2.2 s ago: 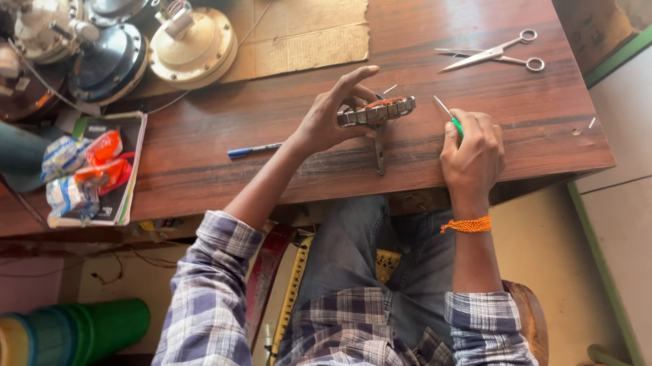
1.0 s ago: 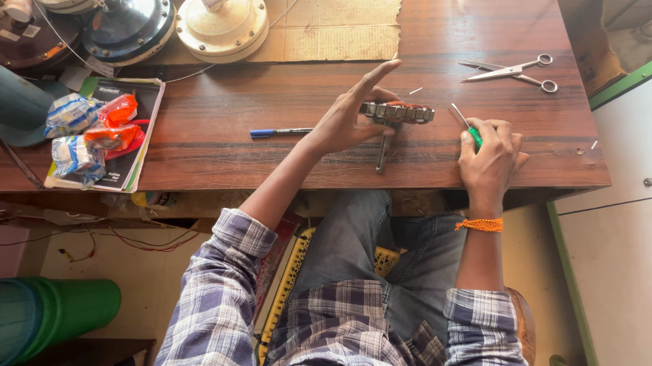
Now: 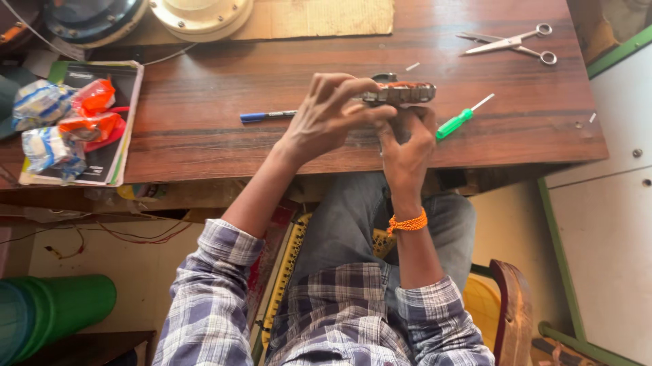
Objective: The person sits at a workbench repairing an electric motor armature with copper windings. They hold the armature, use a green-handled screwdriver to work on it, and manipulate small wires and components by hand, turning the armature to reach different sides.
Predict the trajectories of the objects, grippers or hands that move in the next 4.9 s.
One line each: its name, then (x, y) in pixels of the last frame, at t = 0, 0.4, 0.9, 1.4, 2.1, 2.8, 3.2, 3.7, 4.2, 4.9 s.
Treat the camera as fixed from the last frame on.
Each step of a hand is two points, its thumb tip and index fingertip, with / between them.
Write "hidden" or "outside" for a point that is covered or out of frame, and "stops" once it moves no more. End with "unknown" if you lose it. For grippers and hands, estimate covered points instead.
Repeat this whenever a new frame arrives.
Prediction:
copper-wound motor armature with shaft: (397, 95) (396, 95) (396, 92) (389, 92) (397, 96) (395, 93) (385, 92) (394, 99) (396, 98) (382, 96)
left hand: (366, 112)/(392, 111) (384, 118)/(416, 111) (395, 123)/(387, 119) (388, 113)/(384, 118) (408, 113)/(420, 53) (402, 111)/(387, 119) (385, 106)/(376, 115) (406, 114)/(416, 58) (399, 117)/(412, 113) (386, 104)/(375, 113)
right hand: (380, 119)/(393, 107) (419, 153)/(410, 152) (420, 160)/(428, 148) (410, 64)/(412, 61) (452, 88)/(457, 85) (424, 138)/(424, 131) (400, 74)/(402, 68) (442, 83)/(446, 82) (407, 121)/(409, 121) (397, 71)/(399, 66)

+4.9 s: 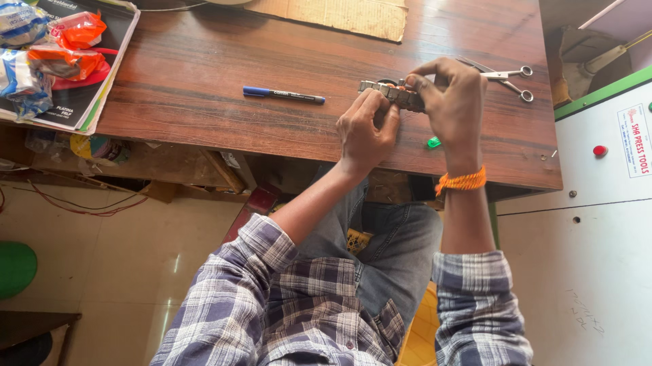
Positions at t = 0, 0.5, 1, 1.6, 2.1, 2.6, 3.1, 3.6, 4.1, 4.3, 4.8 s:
copper-wound motor armature with shaft: (393, 96) (409, 103) (407, 102) (397, 98) (399, 98) (398, 98) (408, 102) (405, 105) (397, 100) (392, 97) (405, 105)
left hand: (396, 105)/(383, 111) (411, 119)/(438, 71) (402, 123)/(423, 120) (395, 103)/(382, 107) (395, 106)/(387, 106) (395, 106)/(387, 110) (416, 120)/(426, 60) (400, 116)/(418, 94) (398, 117)/(385, 123) (388, 111)/(379, 117) (400, 121)/(411, 84)
right hand: (411, 76)/(414, 71) (433, 108)/(437, 106) (401, 134)/(402, 131) (415, 90)/(420, 87) (413, 80)/(416, 78) (423, 74)/(427, 70) (434, 114)/(437, 110) (411, 132)/(408, 126) (420, 134)/(427, 130) (411, 84)/(415, 82) (430, 94)/(434, 92)

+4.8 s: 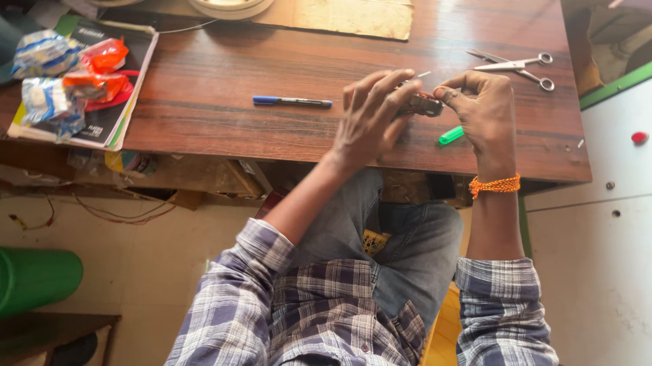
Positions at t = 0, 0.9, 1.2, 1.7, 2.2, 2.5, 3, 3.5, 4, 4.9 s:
left hand: (406, 120)/(413, 83) (418, 113)/(431, 70) (419, 114)/(441, 82) (412, 124)/(409, 123) (400, 108)/(396, 121) (412, 117)/(405, 97) (421, 117)/(434, 66) (416, 114)/(438, 101) (406, 110)/(395, 119) (418, 120)/(440, 80)
right hand: (438, 90)/(442, 88) (420, 132)/(418, 130) (423, 134)/(418, 125) (430, 145)/(429, 133) (417, 74)/(418, 70) (435, 83)/(440, 79) (421, 118)/(424, 114) (436, 123)/(426, 117) (435, 134)/(442, 129) (442, 110)/(446, 107)

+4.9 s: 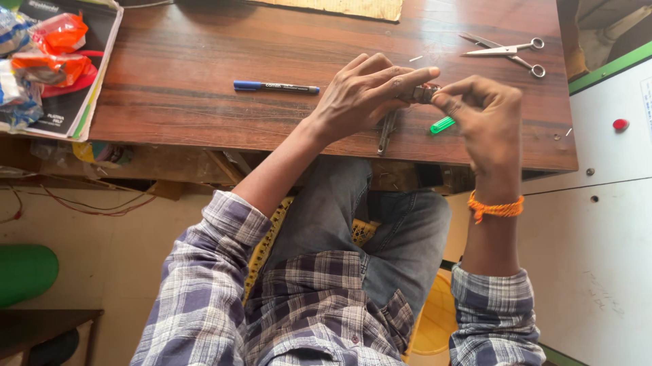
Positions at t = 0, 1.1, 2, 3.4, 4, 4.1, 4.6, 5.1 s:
copper-wound motor armature with shaft: (405, 93) (402, 90) (402, 95) (385, 89) (401, 99) (398, 96) (404, 92) (390, 90)
left hand: (409, 108)/(435, 66) (401, 124)/(404, 116) (407, 114)/(408, 79) (387, 99)/(379, 107) (406, 112)/(429, 67) (406, 111)/(424, 65) (398, 118)/(410, 112) (396, 104)/(385, 112)
right hand: (434, 98)/(439, 95) (407, 150)/(406, 143) (428, 72)/(434, 68) (399, 64)/(399, 61) (438, 97)/(436, 89) (431, 107)/(431, 103) (409, 131)/(407, 127) (424, 83)/(428, 80)

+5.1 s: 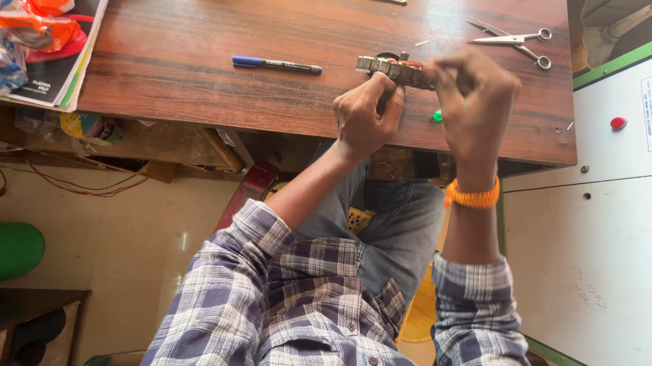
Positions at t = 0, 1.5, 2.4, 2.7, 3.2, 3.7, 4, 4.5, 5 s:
copper-wound motor armature with shaft: (395, 72) (409, 78) (401, 74) (410, 80) (409, 80) (400, 74) (392, 73) (399, 75) (408, 78)
left hand: (401, 87)/(389, 95) (403, 102)/(411, 96) (407, 90)/(397, 70) (421, 97)/(443, 48) (409, 105)/(428, 93) (410, 96)/(402, 97) (398, 85)/(394, 98) (403, 89)/(396, 93) (419, 101)/(433, 32)
right hand: (431, 65)/(435, 62) (405, 130)/(409, 127) (432, 54)/(436, 51) (436, 90)/(443, 91) (415, 112)/(413, 108) (429, 108)/(436, 106) (414, 54)/(416, 48) (428, 53)/(433, 50) (426, 93)/(431, 91)

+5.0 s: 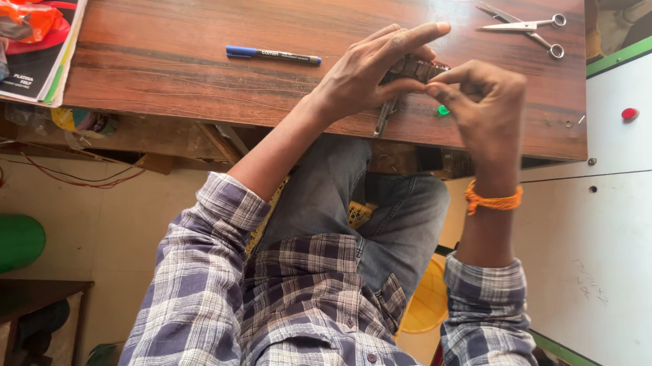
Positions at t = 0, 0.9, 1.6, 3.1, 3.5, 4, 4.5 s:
copper-wound motor armature with shaft: (413, 70) (406, 67) (397, 64) (402, 66) (403, 66) (417, 70) (413, 70)
left hand: (423, 94)/(441, 20) (395, 96)/(407, 85) (394, 80)/(387, 90) (396, 88)/(391, 95) (398, 75)/(394, 87) (421, 92)/(456, 25) (401, 89)/(428, 87)
right hand: (432, 86)/(436, 83) (425, 121)/(428, 119) (435, 69)/(440, 69) (423, 20)/(430, 16) (435, 41)/(438, 33) (456, 84)/(453, 79) (424, 103)/(423, 96)

